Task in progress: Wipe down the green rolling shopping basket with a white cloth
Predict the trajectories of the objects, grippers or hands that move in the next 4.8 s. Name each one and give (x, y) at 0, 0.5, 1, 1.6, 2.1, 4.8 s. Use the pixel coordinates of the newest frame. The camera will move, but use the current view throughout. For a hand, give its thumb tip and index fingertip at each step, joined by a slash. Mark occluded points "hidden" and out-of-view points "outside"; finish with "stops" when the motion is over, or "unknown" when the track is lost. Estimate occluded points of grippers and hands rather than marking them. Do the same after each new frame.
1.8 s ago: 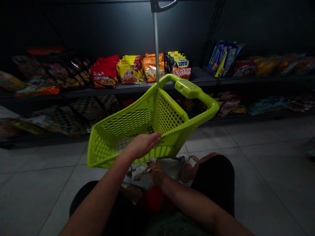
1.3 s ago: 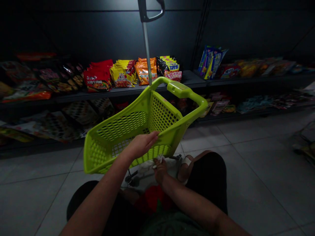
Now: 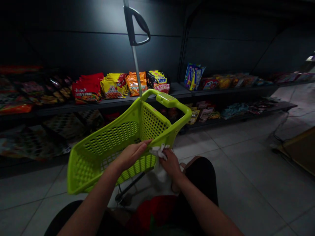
green rolling shopping basket: (130, 138) (127, 140) (127, 142) (132, 143) (130, 143) (125, 132)
white cloth: (159, 155) (168, 131) (166, 154) (168, 117) (160, 117) (134, 150)
left hand: (146, 146)/(151, 142) (142, 156)/(147, 147) (126, 157)/(125, 161) (124, 153)/(120, 167) (120, 157)/(116, 169) (112, 143)/(109, 155)
right hand: (163, 158)/(160, 151) (176, 133)/(170, 128) (179, 153)/(169, 147) (173, 115)/(165, 112) (159, 112)/(165, 114) (146, 153)/(134, 156)

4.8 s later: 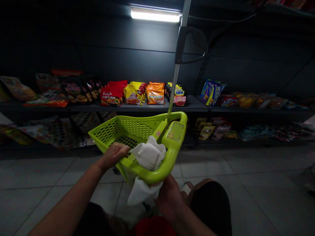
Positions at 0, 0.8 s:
green rolling shopping basket: (140, 139) (141, 146)
white cloth: (149, 161) (190, 148)
left hand: (128, 148)/(122, 159) (127, 157)/(119, 168)
right hand: (160, 167)/(147, 166) (193, 139)/(183, 136)

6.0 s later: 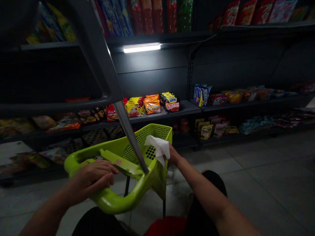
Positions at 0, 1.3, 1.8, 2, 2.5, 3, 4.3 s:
green rolling shopping basket: (135, 161) (137, 151) (142, 146) (147, 144) (150, 140) (146, 141) (146, 142)
white cloth: (159, 148) (143, 172) (177, 147) (181, 143) (161, 152) (176, 138) (175, 157)
left hand: (110, 176)/(109, 188) (132, 169)/(129, 166) (118, 154)/(116, 151) (124, 145)/(124, 144) (129, 144)/(130, 144) stops
right hand: (159, 151)/(156, 146) (142, 175)/(140, 167) (179, 144)/(178, 142) (179, 143)/(178, 143) (167, 148)/(164, 145) (173, 145)/(177, 138) (179, 157)/(178, 153)

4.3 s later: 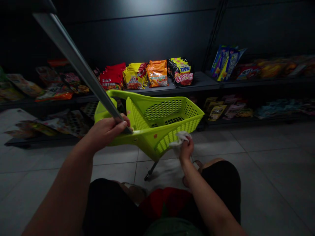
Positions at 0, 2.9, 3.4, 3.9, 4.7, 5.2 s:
white cloth: (181, 139) hidden (174, 148) (153, 158) (143, 156) (153, 160)
left hand: (126, 123)/(128, 127) (123, 123)/(124, 128) (123, 122)/(122, 127) (122, 122)/(122, 125) (156, 127)/(153, 127) (155, 125)/(153, 128)

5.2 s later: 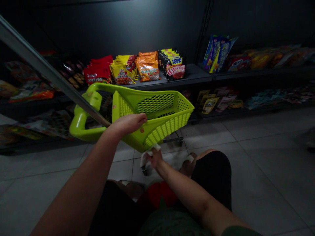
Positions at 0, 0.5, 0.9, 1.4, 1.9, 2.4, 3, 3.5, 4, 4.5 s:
green rolling shopping basket: (138, 115) (137, 116) (137, 116) (135, 115) (127, 119) (126, 119) (129, 118) stops
white cloth: (148, 156) (145, 136) (162, 122) (145, 133) (188, 110) (171, 124) (178, 119) (159, 134) (152, 144) (170, 135)
right hand: (155, 145)/(157, 145) (136, 151)/(139, 140) (153, 134)/(151, 130) (145, 142)/(140, 140) (185, 115)/(187, 111) (169, 128)/(168, 124) (174, 125)/(174, 122) (162, 136)/(161, 133) (150, 146)/(153, 144) (165, 136)/(168, 135)

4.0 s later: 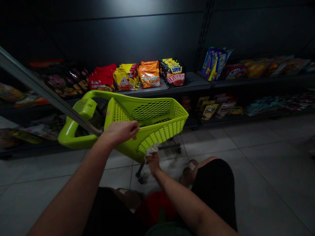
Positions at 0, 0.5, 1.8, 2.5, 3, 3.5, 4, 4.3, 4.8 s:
green rolling shopping basket: (131, 125) (132, 125) (134, 124) (134, 125) (128, 129) (120, 132) (112, 136) (111, 135) (118, 135)
white cloth: (152, 151) (170, 142) (146, 149) (144, 156) (178, 136) (169, 148) (169, 138) (176, 134) (179, 135)
left hand: (138, 129)/(134, 131) (140, 129)/(137, 131) (141, 129)/(138, 130) (141, 130)/(137, 131) (128, 138)/(124, 140) unknown
right hand: (149, 153)/(152, 150) (165, 143)/(168, 141) (141, 158)/(140, 154) (144, 161)/(143, 158) (181, 140)/(179, 141) (176, 161)/(167, 158) (179, 144)/(169, 140) (174, 142)/(177, 133) (178, 142)/(180, 135)

